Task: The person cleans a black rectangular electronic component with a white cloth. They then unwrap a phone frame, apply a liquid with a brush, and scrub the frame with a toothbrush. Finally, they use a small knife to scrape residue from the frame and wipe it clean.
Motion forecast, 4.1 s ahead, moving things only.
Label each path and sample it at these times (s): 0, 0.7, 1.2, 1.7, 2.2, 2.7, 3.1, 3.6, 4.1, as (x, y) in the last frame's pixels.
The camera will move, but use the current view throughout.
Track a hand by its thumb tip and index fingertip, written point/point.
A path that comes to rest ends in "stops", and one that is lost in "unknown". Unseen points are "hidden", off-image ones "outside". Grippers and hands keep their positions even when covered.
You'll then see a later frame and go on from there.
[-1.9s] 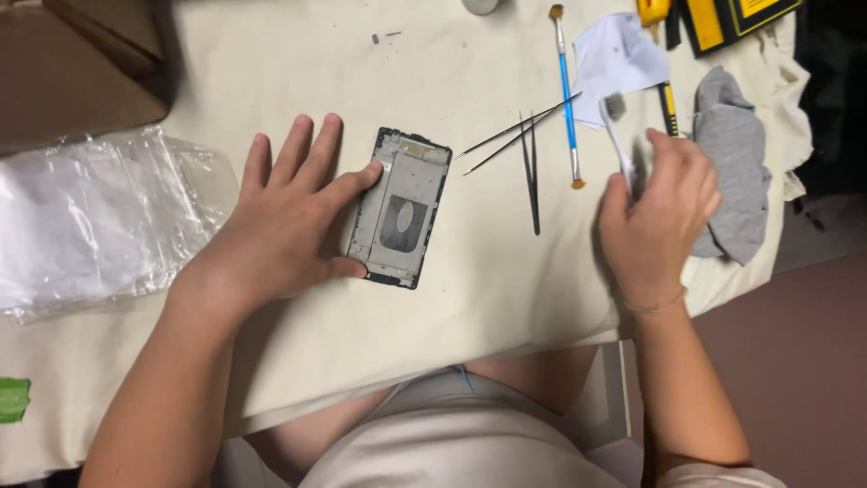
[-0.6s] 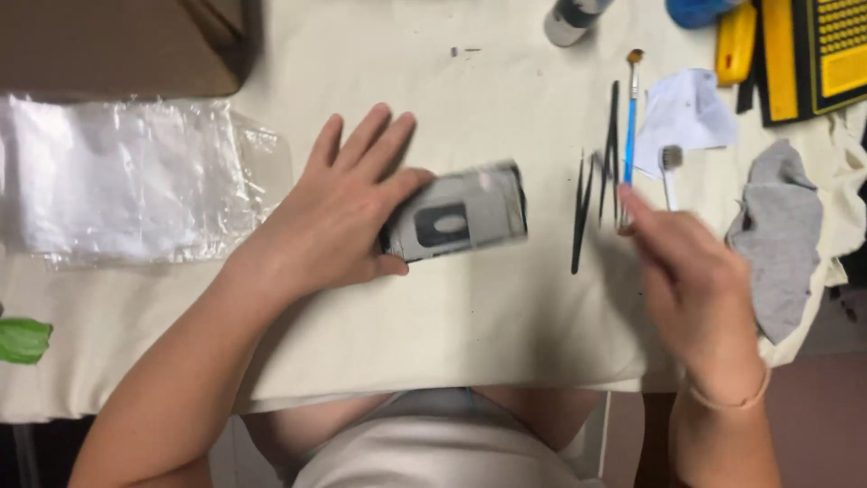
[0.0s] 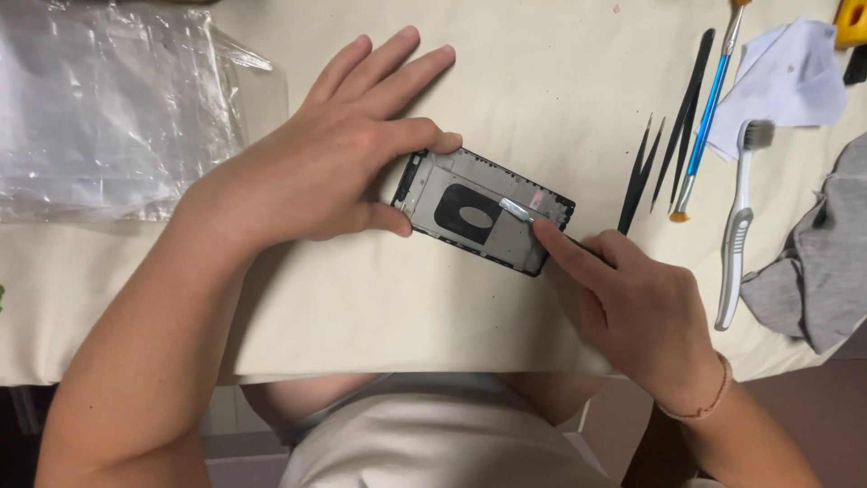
yellow and black scraper knife: (576, 244) (565, 240) (539, 229) (572, 244) (538, 218) (434, 241) (464, 240) (752, 193) (866, 254)
left hand: (402, 239)/(450, 145) (400, 237)/(450, 146) (402, 234)/(447, 146) (400, 236)/(449, 146) (444, 204)/(464, 120) (402, 79)/(366, 144) (391, 68)/(347, 141) (542, 115)/(567, 88) (806, 27)/(780, 13)
right hand: (583, 266)/(544, 227) (569, 258)/(524, 218) (547, 250)/(497, 200) (591, 269)/(531, 219) (535, 243)/(505, 203) (447, 225)/(433, 273) (475, 225)/(456, 267) (758, 205)/(724, 196) (864, 266)/(831, 253)

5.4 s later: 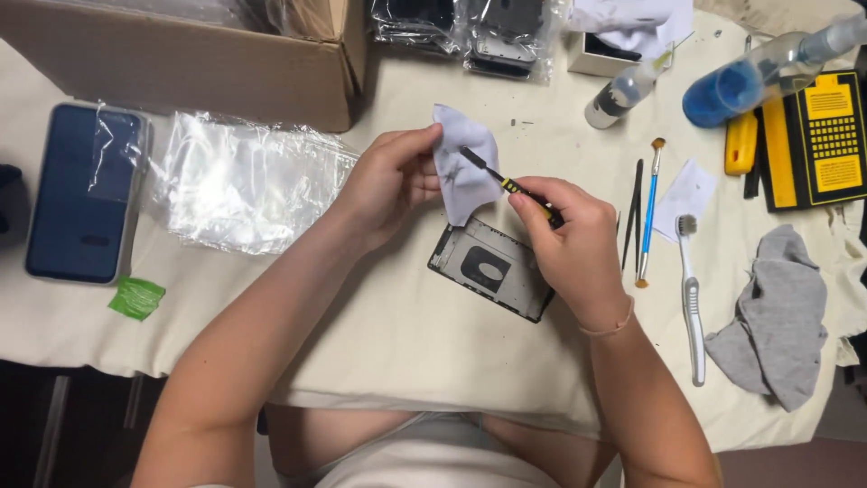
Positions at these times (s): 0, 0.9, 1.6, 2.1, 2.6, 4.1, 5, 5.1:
yellow and black scraper knife: (528, 198) (599, 313) (575, 307) (571, 303) (558, 300) (557, 319) (565, 309) (554, 329)
stained white cloth: (465, 163) (419, 150) stops
left hand: (437, 125)/(467, 151) (436, 283)/(469, 201) (447, 278)/(472, 206) (454, 274)/(475, 207) (451, 275)/(476, 207) (440, 269)/(476, 205) stops
right hand: (519, 197)/(515, 184) (599, 324)/(568, 297) (594, 328)/(544, 290) (574, 319)/(541, 285) (563, 317)/(528, 282) (562, 334)/(524, 307) (572, 327)/(534, 291) (567, 337)/(521, 309)

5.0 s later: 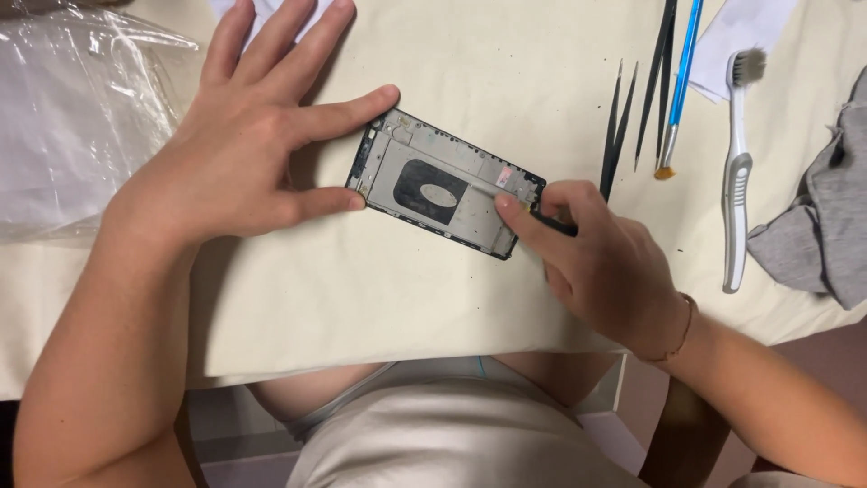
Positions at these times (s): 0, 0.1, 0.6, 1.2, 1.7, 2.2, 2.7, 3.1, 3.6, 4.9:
yellow and black scraper knife: (551, 221) (537, 254) (555, 229) (557, 223) (550, 233) (559, 259) (590, 235) (560, 253) (528, 255) (516, 203)
left hand: (359, 201)/(397, 95) (360, 200)/(397, 93) (358, 202)/(390, 92) (353, 204)/(389, 90) (408, 218)/(436, 112) (390, 216)/(405, 84) (390, 217)/(407, 101) (360, 215)/(387, 105) stops
right hand: (563, 242)/(507, 204) (555, 258)/(489, 235) (572, 243)/(510, 213) (567, 240)/(511, 211) (559, 244)/(502, 219) (573, 275)/(512, 246) (604, 263)/(545, 212) (562, 269)/(511, 244) (551, 274)/(473, 240) (530, 221)/(464, 190)

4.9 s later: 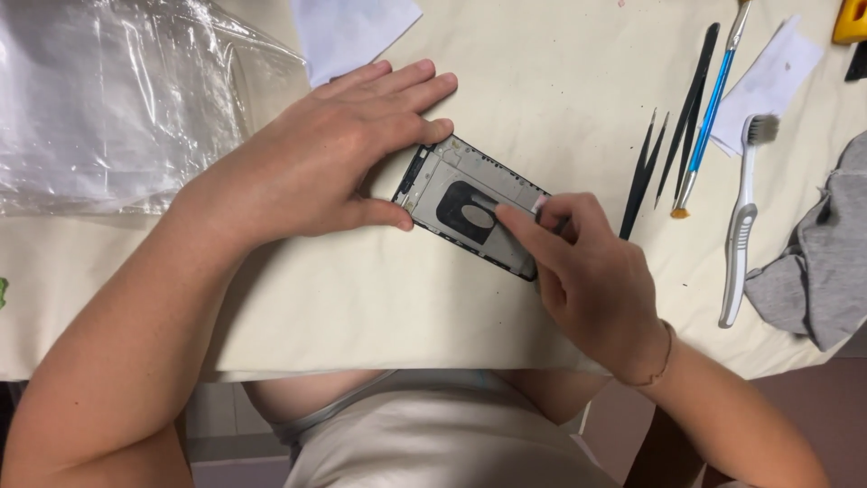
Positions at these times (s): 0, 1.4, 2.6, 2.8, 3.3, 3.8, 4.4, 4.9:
yellow and black scraper knife: (553, 229) (559, 263) (546, 258) (525, 239) (551, 236) (501, 214) (536, 219) (539, 266)
right hand: (563, 247)/(507, 211) (576, 275)/(527, 241) (558, 281)/(510, 238) (527, 242)/(489, 220) (560, 262)/(520, 214) (520, 242)/(464, 195) (538, 233)/(492, 193) (538, 265)/(500, 247)

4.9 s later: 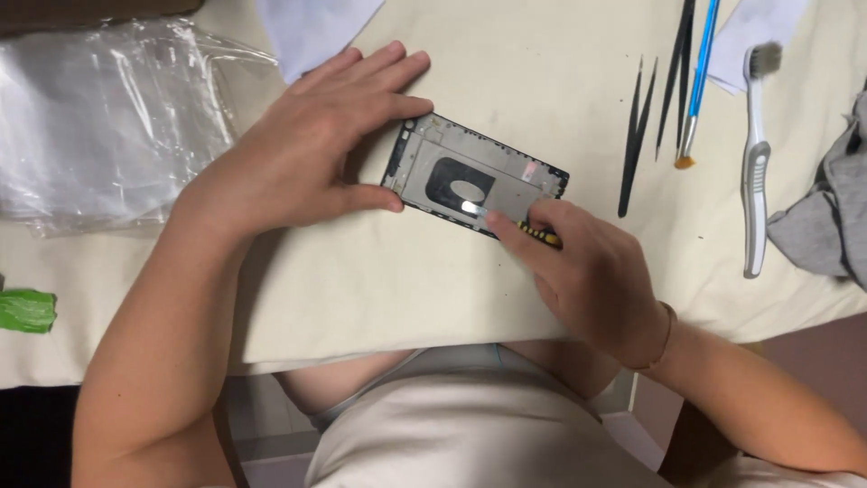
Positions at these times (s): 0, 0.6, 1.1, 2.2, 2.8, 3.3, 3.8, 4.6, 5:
phone frame: (474, 179) (445, 131) (456, 125) stops
yellow and black scraper knife: (539, 235) (633, 134) (633, 168) stops
stained white cloth: (304, 5) (304, 5) outside outside outside outside (581, 47) (461, 109) (455, 77)
small needle-tip squeeze bottle: hidden hidden outside (572, 76) (591, 15) outside stops
left hand: (403, 210)/(428, 106) (406, 209)/(347, 117) (318, 34)/outside outside outside outside (463, 201)/(469, 14) (420, 223)/(436, 33) (420, 225)/(436, 33)
right hand: (536, 233)/(493, 219) (641, 146)/(616, 116) outside (591, 31)/(545, 50) (584, 16)/outside outside (615, 28)/(619, 32) (481, 120)/(458, 123) (470, 72)/(443, 87)

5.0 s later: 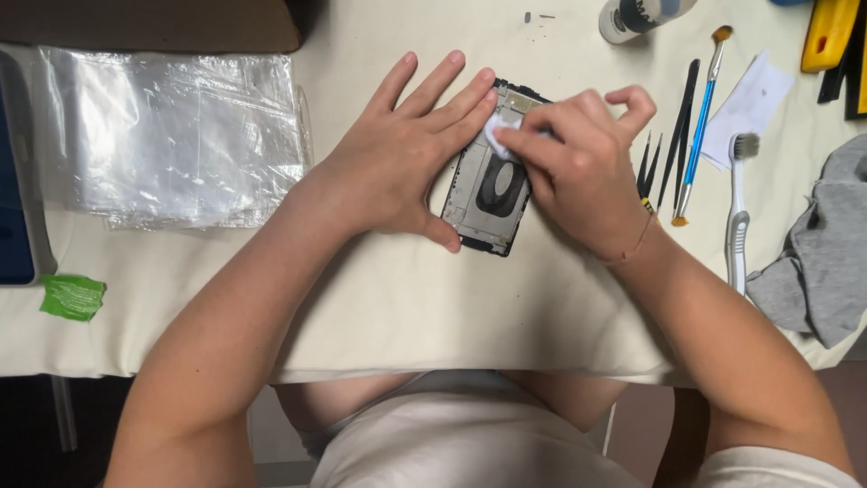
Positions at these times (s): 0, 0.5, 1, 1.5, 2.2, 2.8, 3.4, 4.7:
phone frame: (496, 168) (500, 168) (502, 167) (497, 167) (502, 168) (475, 137) (497, 140) (471, 128)
stained white cloth: (504, 131) (488, 173) (506, 179) (510, 129) (544, 174) (616, 130) stops
small needle-tip squeeze bottle: (642, 14) (642, 14) (642, 14) (642, 14) (642, 14) (642, 14) (577, 65) (641, 84)
left hand: (455, 254)/(494, 96) (454, 253)/(491, 96) (456, 252)/(496, 90) (460, 250)/(496, 92) (460, 255)/(492, 94) (465, 233)/(388, 132) (445, 198)/(432, 101) (410, 186)/(402, 82)
right hand: (518, 130)/(495, 139) (506, 166)/(486, 174) (523, 185)/(518, 194) (532, 120)/(517, 126) (547, 171)/(534, 181) (617, 63)/outside (594, 69)/(576, 26) (662, 83)/(633, 61)

